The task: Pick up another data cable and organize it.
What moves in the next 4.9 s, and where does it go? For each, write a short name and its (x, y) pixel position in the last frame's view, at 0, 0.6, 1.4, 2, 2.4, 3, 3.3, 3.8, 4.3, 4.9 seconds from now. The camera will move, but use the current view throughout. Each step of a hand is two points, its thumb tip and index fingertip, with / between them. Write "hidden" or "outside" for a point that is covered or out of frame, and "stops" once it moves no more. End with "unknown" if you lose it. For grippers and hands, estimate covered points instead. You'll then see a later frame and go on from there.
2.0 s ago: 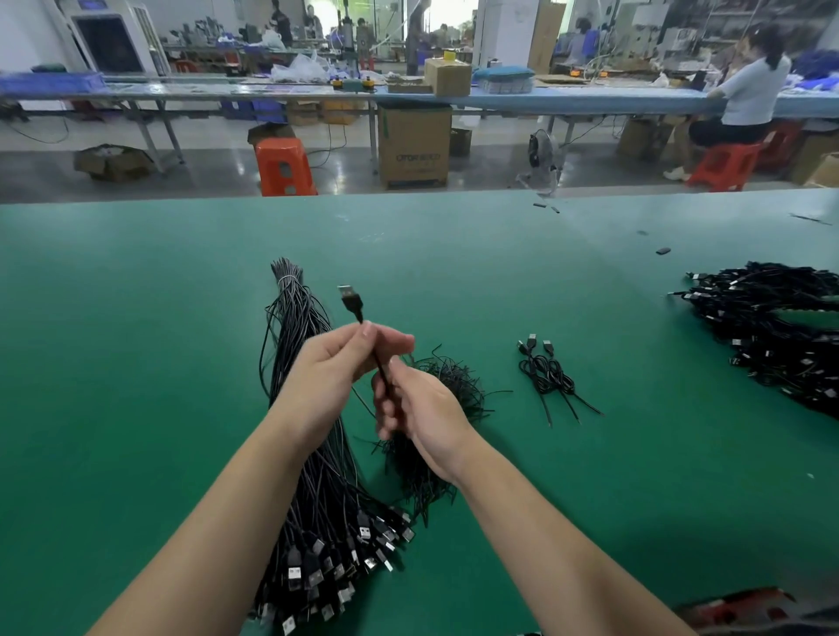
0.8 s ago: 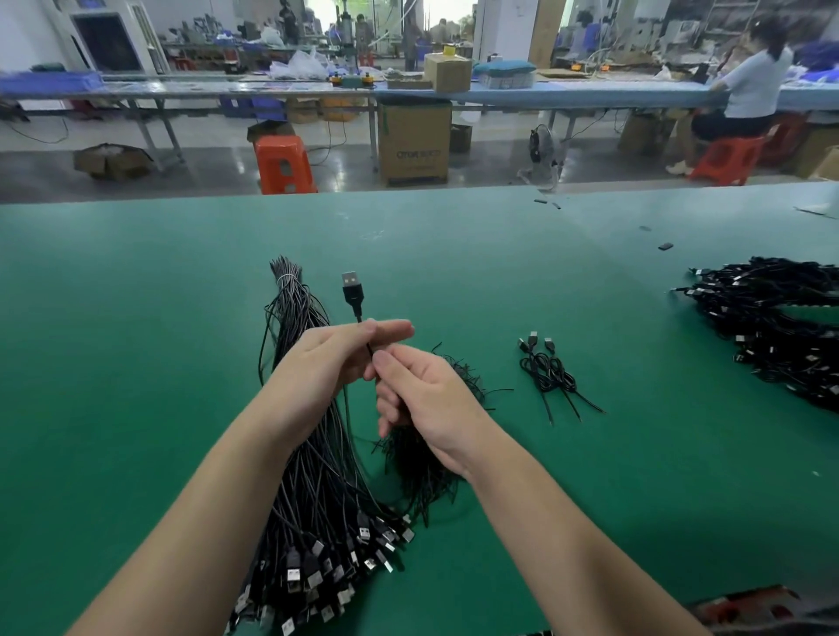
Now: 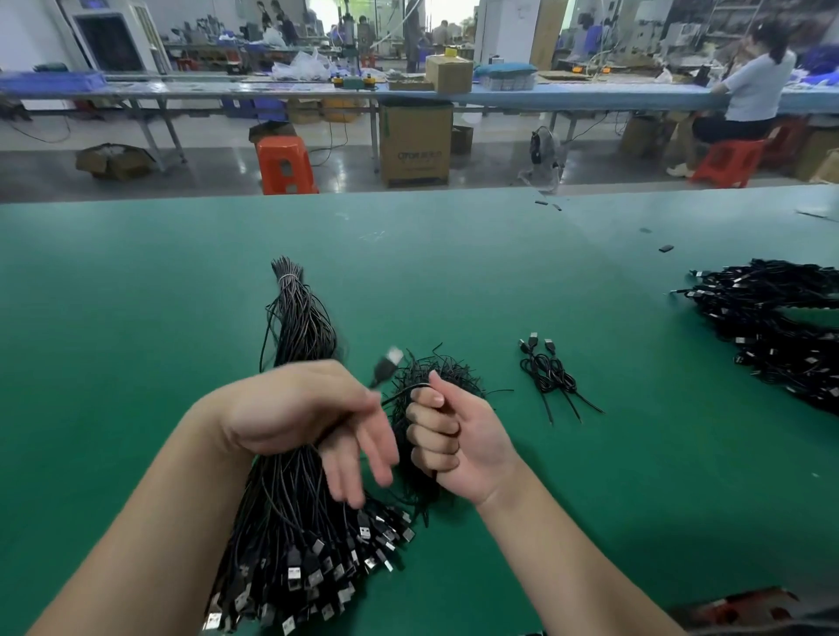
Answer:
black USB data cable: (388, 399) (342, 373) (390, 415) (355, 409) (376, 382) (397, 392) (406, 400) (420, 396) (411, 384) (402, 395)
left hand: (388, 396)/(398, 453) (307, 321)/(350, 317) (390, 407)/(400, 430) (376, 391)/(394, 432) (380, 356)/(403, 365) (404, 354)/(428, 379) (426, 370)/(450, 401) (408, 376)/(402, 421) (431, 377)/(405, 386) (411, 391)/(410, 404)
right hand: (420, 375)/(431, 401) (378, 404)/(386, 436) (392, 410)/(393, 436) (418, 384)/(417, 403) (398, 399)/(396, 423) (379, 428)/(382, 384) (386, 422)/(398, 413) (397, 416)/(400, 401) (429, 405)/(411, 391) (410, 407)/(409, 424)

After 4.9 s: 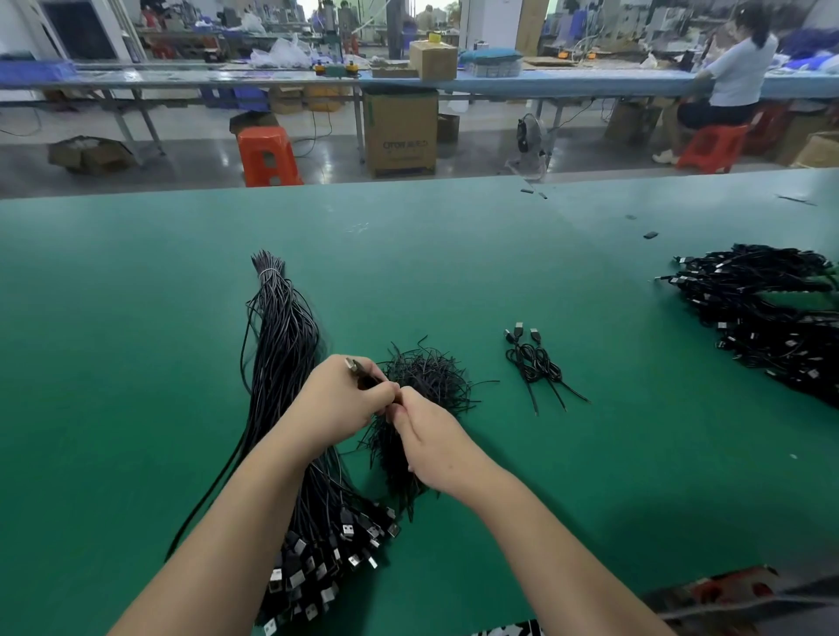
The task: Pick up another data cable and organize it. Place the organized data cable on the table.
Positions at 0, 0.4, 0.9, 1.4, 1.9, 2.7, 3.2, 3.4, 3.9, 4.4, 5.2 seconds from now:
black USB data cable: (383, 391) (406, 385) (430, 377) (429, 379) (391, 397) (413, 396) (415, 400) (420, 424) (406, 404) (401, 403) (397, 413)
black twist tie: hidden hidden (359, 445) (356, 443) (376, 394) hidden hidden hidden hidden hidden hidden
left hand: (392, 386)/(391, 399) (393, 414)/(387, 391) (356, 449)/(350, 442) (344, 441)/(346, 443) (385, 392)/(388, 398) (390, 395)/(396, 395) (396, 403)/(397, 402) (393, 407)/(416, 406) (392, 380)/(400, 386) (391, 388)/(396, 398) (400, 386)/(394, 422)
right hand: (391, 403)/(390, 420) (409, 387)/(414, 409) (433, 378)/(431, 405) (432, 381)/(426, 389) (392, 404)/(380, 405) (417, 396)/(412, 408) (413, 400)/(419, 411) (408, 410)/(414, 430) (406, 397)/(409, 419) (399, 408)/(409, 415) (396, 422)/(418, 437)

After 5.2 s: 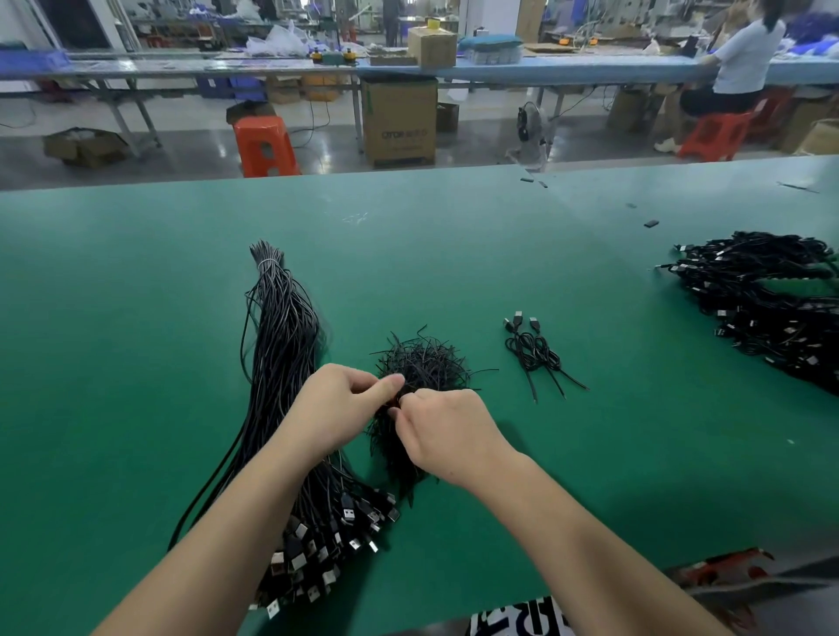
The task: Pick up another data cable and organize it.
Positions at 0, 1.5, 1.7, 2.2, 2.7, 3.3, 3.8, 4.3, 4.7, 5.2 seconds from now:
black USB data cable: (396, 400) (389, 365) (403, 369) (410, 387) (403, 375) (400, 365) (407, 386) (409, 375) (409, 383) (421, 377)
black twist tie: hidden (380, 365) (393, 370) (399, 374) hidden hidden (392, 367) (400, 371) (407, 374) (416, 379)
left hand: (399, 372)/(394, 408) (373, 366)/(373, 377) (392, 372)/(388, 382) (390, 379)/(390, 385) (383, 385)/(388, 386) (385, 368)/(383, 377) (386, 370)/(385, 380) (390, 372)/(393, 379) (377, 393)/(403, 383) (406, 375)/(381, 366)
right hand: (395, 409)/(418, 424) (391, 372)/(386, 359) (395, 365)/(387, 366) (411, 379)/(395, 372) (402, 368)/(400, 370) (404, 361)/(395, 369) (406, 380)/(387, 368) (407, 371)/(406, 400) (408, 360)/(396, 397) (416, 372)/(405, 390)

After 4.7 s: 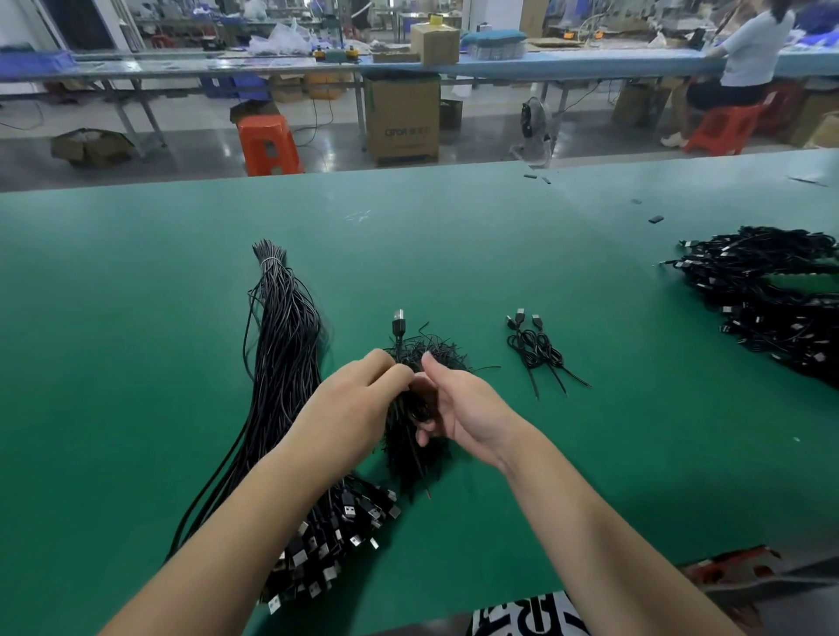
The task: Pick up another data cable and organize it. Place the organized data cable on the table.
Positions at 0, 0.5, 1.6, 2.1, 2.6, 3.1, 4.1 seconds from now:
black USB data cable: (408, 380) (420, 374) (513, 347) (509, 352) (504, 357) stops
black USB data cable: hidden hidden hidden hidden hidden (349, 419) (385, 378)
left hand: (376, 390)/(403, 381) (406, 372)/(381, 364) (303, 392)/(286, 372) (303, 393)/(285, 371) (302, 391)/(286, 371) (294, 385)/(287, 370) (366, 373)/(361, 378)
right hand: (407, 358)/(395, 395) (415, 370)/(404, 387) (512, 358)/(529, 364) (485, 326)/(510, 344) (326, 478)/(352, 469) (354, 431)/(353, 440) (431, 368)/(409, 383)

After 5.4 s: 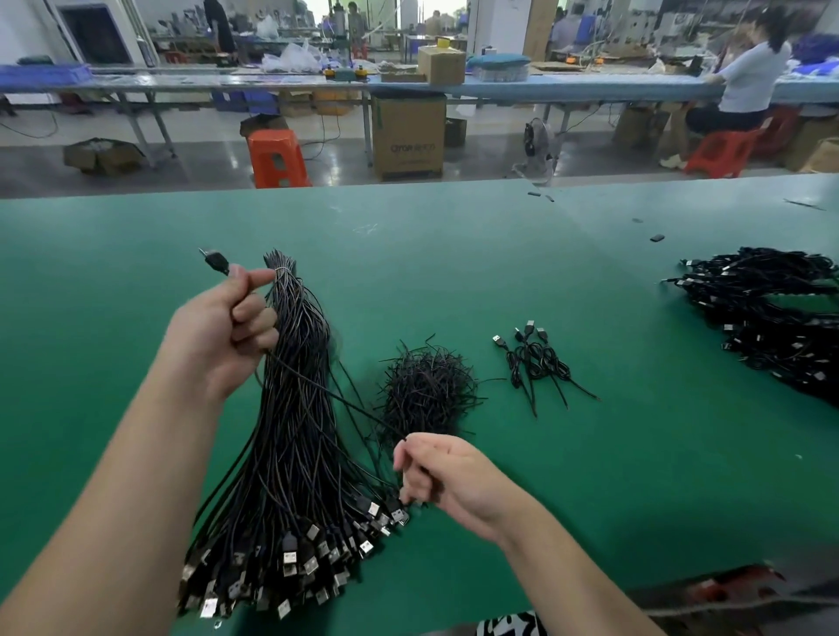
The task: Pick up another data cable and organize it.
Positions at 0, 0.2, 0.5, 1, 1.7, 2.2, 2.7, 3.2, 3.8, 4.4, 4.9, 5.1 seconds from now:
black USB data cable: (333, 395) (343, 397) (355, 430) (349, 434) (322, 362) (331, 365) (343, 384) (323, 370) (349, 402) (288, 343) (348, 356) (355, 353)
left hand: (240, 266)/(265, 277) (282, 301)/(309, 319) (373, 435)/(364, 462) (339, 362)/(351, 393) (336, 316)/(359, 314) (332, 337)/(379, 346) (349, 398)/(351, 450) (306, 316)/(346, 322) (359, 403)/(359, 451) (255, 274)/(288, 278) (357, 358)/(381, 371) (358, 340)/(386, 341)
right hand: (403, 443)/(394, 470) (405, 415)/(395, 429) (394, 416)/(395, 454) (369, 432)/(370, 459) (323, 381)/(327, 353) (336, 371)/(330, 402) (362, 366)/(363, 393) (341, 380)/(343, 409) (353, 390)/(355, 410) (350, 389)/(351, 417) (392, 347)/(387, 372) (397, 352)/(388, 372)

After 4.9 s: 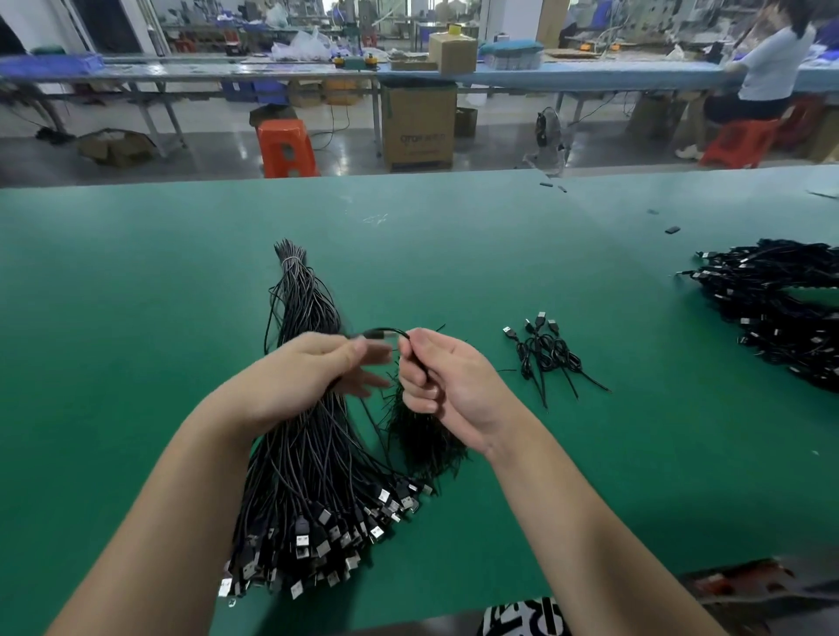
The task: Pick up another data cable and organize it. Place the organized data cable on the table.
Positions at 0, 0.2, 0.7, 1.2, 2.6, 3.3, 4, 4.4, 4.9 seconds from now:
black USB data cable: (361, 344) (367, 341) (385, 358) (378, 358) (429, 384) (421, 384) (459, 368) (460, 369) (466, 367)
black twist tie: hidden hidden hidden hidden hidden hidden hidden (387, 408) (372, 392)
left hand: (369, 346)/(393, 359) (370, 327)/(398, 330) (392, 337)/(423, 363) (364, 296)/(395, 309) (430, 363)/(425, 366) (428, 370)/(405, 383) (382, 410)/(386, 410) (380, 408)/(382, 410) (348, 385)/(353, 391)
right hand: (404, 335)/(399, 360) (409, 340)/(400, 360) (407, 346)/(399, 370) (400, 384)/(393, 405) (426, 402)/(437, 402) (412, 391)/(402, 394) (457, 374)/(447, 395) stops

